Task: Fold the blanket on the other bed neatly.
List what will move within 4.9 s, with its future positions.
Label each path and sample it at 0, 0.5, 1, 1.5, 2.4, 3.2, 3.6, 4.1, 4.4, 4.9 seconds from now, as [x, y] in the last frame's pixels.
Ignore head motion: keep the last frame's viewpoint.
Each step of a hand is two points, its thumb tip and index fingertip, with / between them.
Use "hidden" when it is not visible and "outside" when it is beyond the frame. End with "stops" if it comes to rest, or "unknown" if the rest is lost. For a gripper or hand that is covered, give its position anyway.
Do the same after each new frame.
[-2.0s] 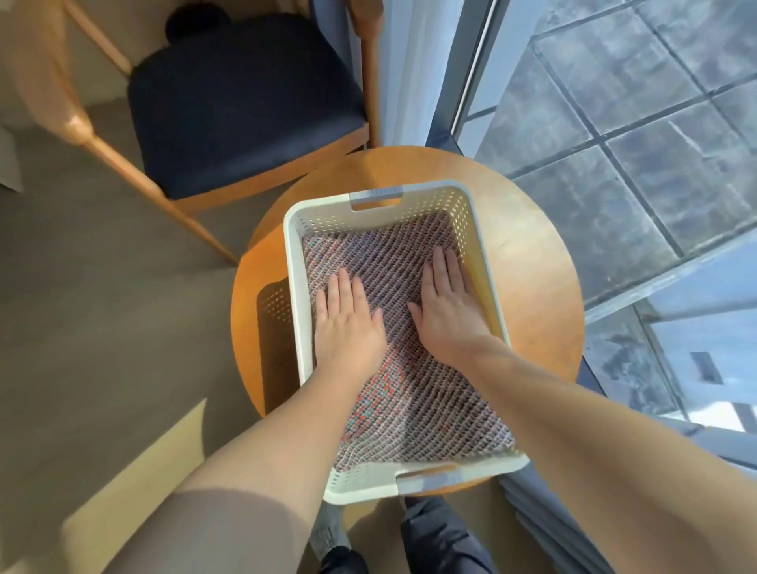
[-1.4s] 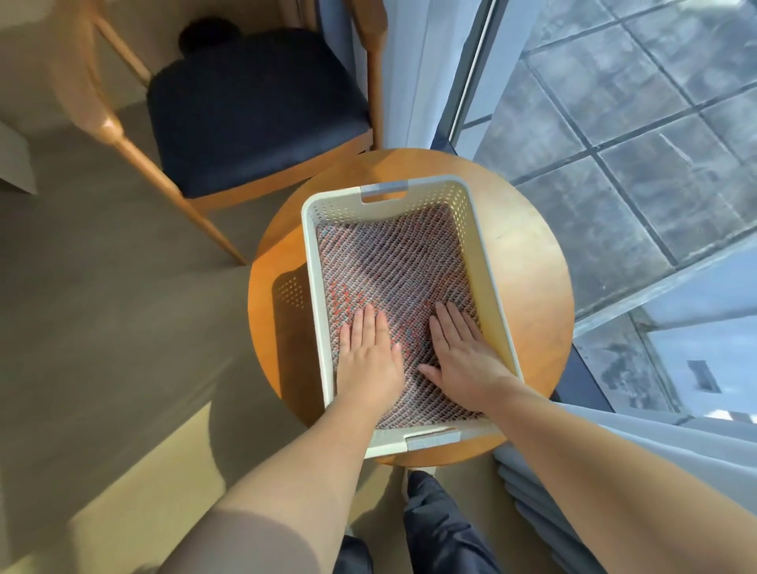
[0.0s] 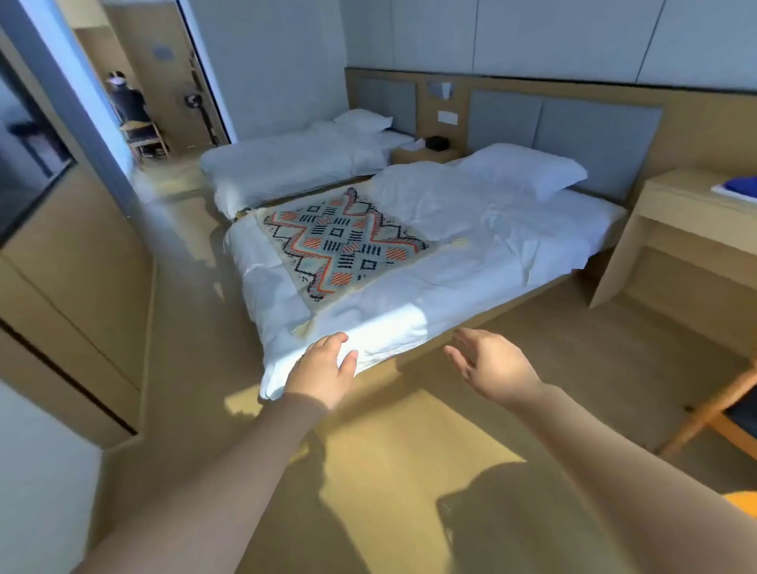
left hand: [351, 348]/[345, 333] [128, 343]/[130, 332] [126, 287]/[129, 281] [178, 224]/[179, 222] [246, 201]/[254, 200] [310, 215]/[318, 214] [357, 242]/[366, 238] [374, 249]/[381, 243] stops
right hand: [448, 346]/[458, 341] [204, 324]/[217, 311] [196, 284]/[208, 276] [226, 231]/[236, 230] [269, 225]/[279, 228] [326, 240]/[333, 244] [359, 257]/[372, 257] [408, 250]/[419, 246] [429, 249]/[437, 244] [422, 244]/[418, 245]

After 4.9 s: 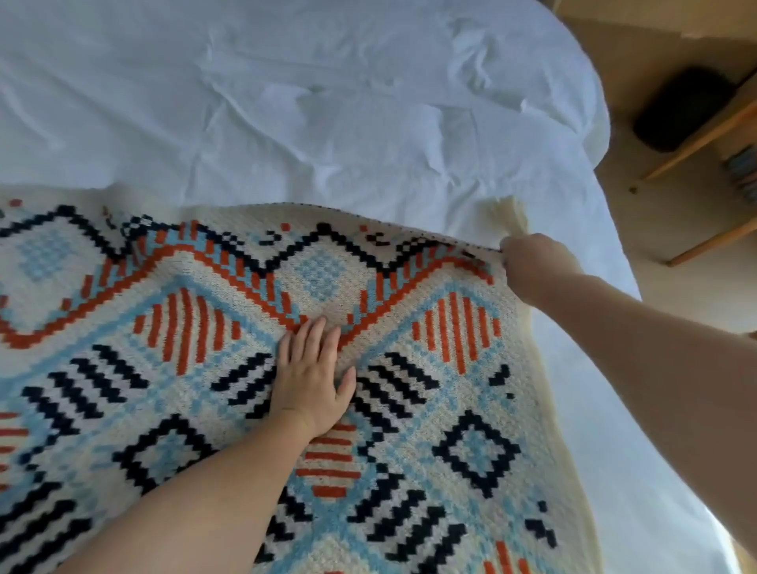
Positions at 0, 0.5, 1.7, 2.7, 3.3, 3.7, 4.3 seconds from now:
patterned knit blanket with tassels: [201, 414] [240, 452] [170, 482] [179, 562] [177, 545] stops
left hand: [351, 363]/[332, 323] [332, 328]/[341, 316] outside outside unknown
right hand: [526, 257]/[512, 263] [594, 376]/[563, 371] outside outside outside unknown

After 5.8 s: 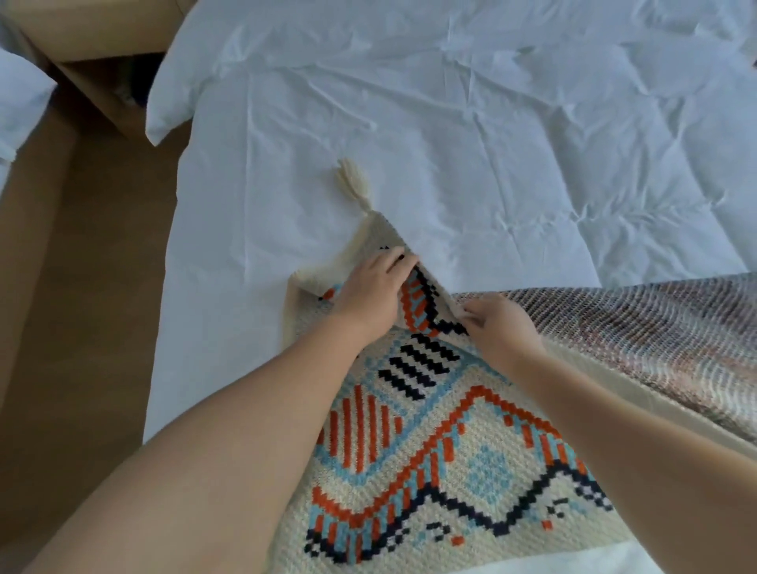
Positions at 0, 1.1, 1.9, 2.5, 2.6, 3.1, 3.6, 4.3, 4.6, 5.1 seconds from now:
patterned knit blanket with tassels: [520, 396] [547, 399] [522, 410] [539, 404] [539, 404] [539, 404] [539, 404] [581, 401] [603, 406] [617, 415]
left hand: [387, 286]/[412, 248] [312, 489]/[311, 497] outside/[306, 566] [524, 491]/[492, 437] [582, 501]/[535, 438] [742, 498]/[716, 442] outside/[754, 390] outside outside outside
right hand: [471, 315]/[467, 328] [467, 486]/[475, 510] outside/[454, 567] [642, 502]/[647, 449] [713, 507]/[708, 455] outside outside outside outside outside

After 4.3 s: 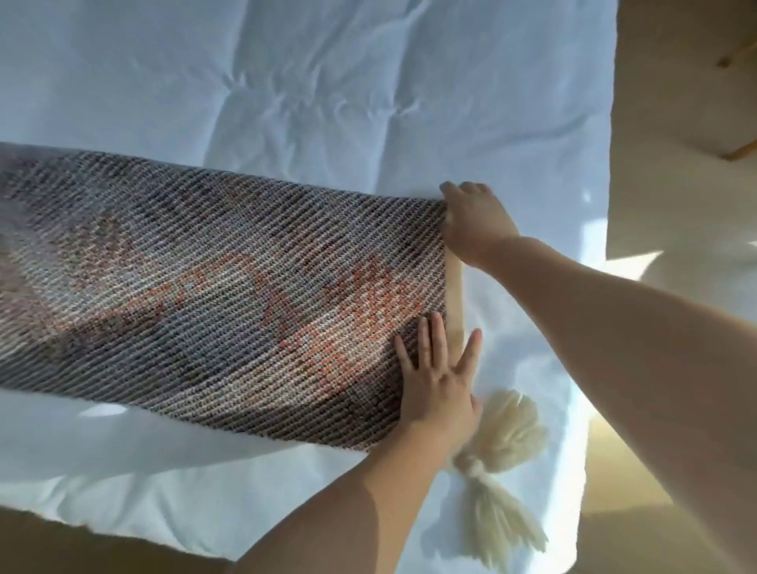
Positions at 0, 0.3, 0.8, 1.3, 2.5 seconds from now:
patterned knit blanket with tassels: [213, 296] [167, 289] [128, 289] [98, 285] outside
left hand: [471, 390]/[470, 326] [439, 429]/[436, 393] [495, 386]/[396, 336] [341, 454]/[333, 434] outside
right hand: [454, 218]/[448, 192] [453, 197]/[452, 207] [395, 137]/[386, 157] [410, 108]/[404, 130] unknown

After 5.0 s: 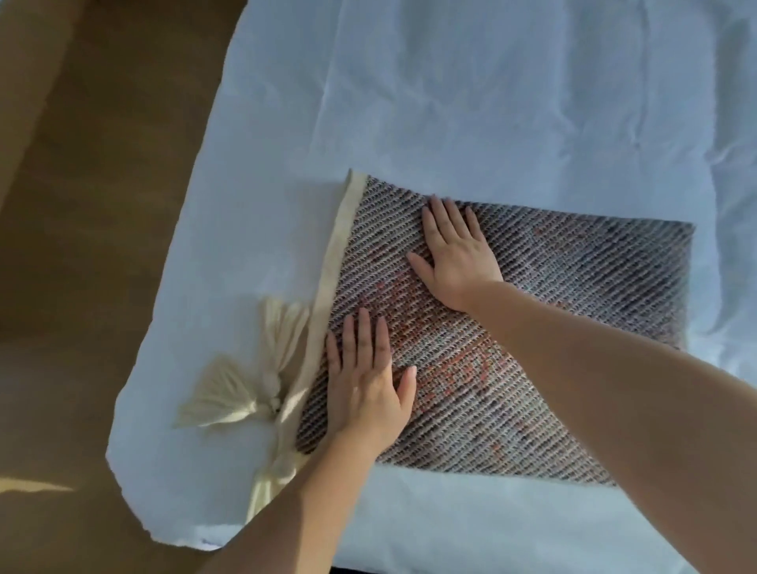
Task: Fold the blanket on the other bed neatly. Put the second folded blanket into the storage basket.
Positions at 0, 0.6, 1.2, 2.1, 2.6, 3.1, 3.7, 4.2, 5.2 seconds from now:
patterned knit blanket with tassels: [497, 343] [497, 343] [497, 343] [501, 350] [424, 344] [406, 342] [412, 335] [412, 335] [669, 364]
left hand: [409, 366]/[375, 323] [575, 381]/[540, 328] [618, 427]/[585, 372] [694, 439]/[618, 374] [351, 389]/[334, 388] [344, 353]/[328, 311] [393, 253]/[370, 208] [380, 361]/[338, 306] [617, 215]/[561, 178]
right hand: [409, 250]/[427, 204] [633, 278]/[667, 243] [664, 406]/[672, 368] [631, 219]/[620, 204] [378, 204]/[389, 192] [329, 220]/[345, 193] [429, 297]/[465, 256] [405, 442]/[438, 394] outside

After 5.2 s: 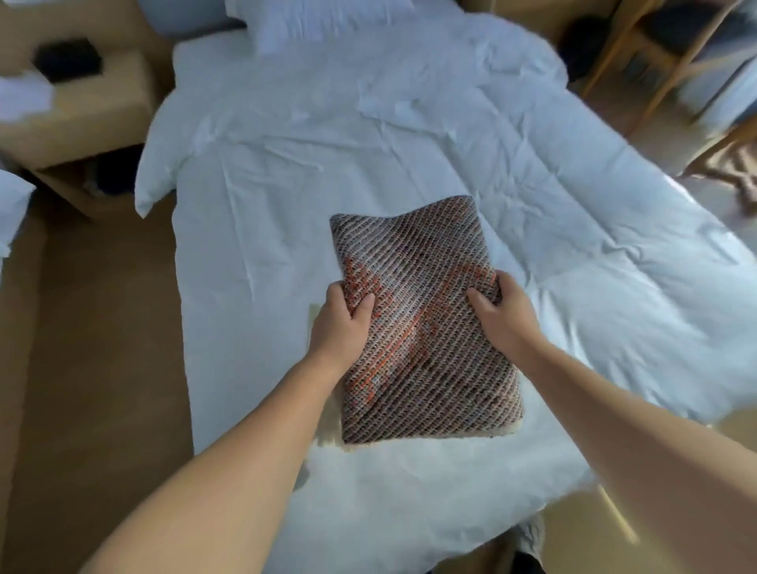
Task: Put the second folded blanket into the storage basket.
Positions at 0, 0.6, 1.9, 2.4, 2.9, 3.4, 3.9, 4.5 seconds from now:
patterned knit blanket with tassels: [420, 325] outside outside outside outside outside outside outside
left hand: [369, 292]/[354, 286] outside outside outside outside outside outside outside

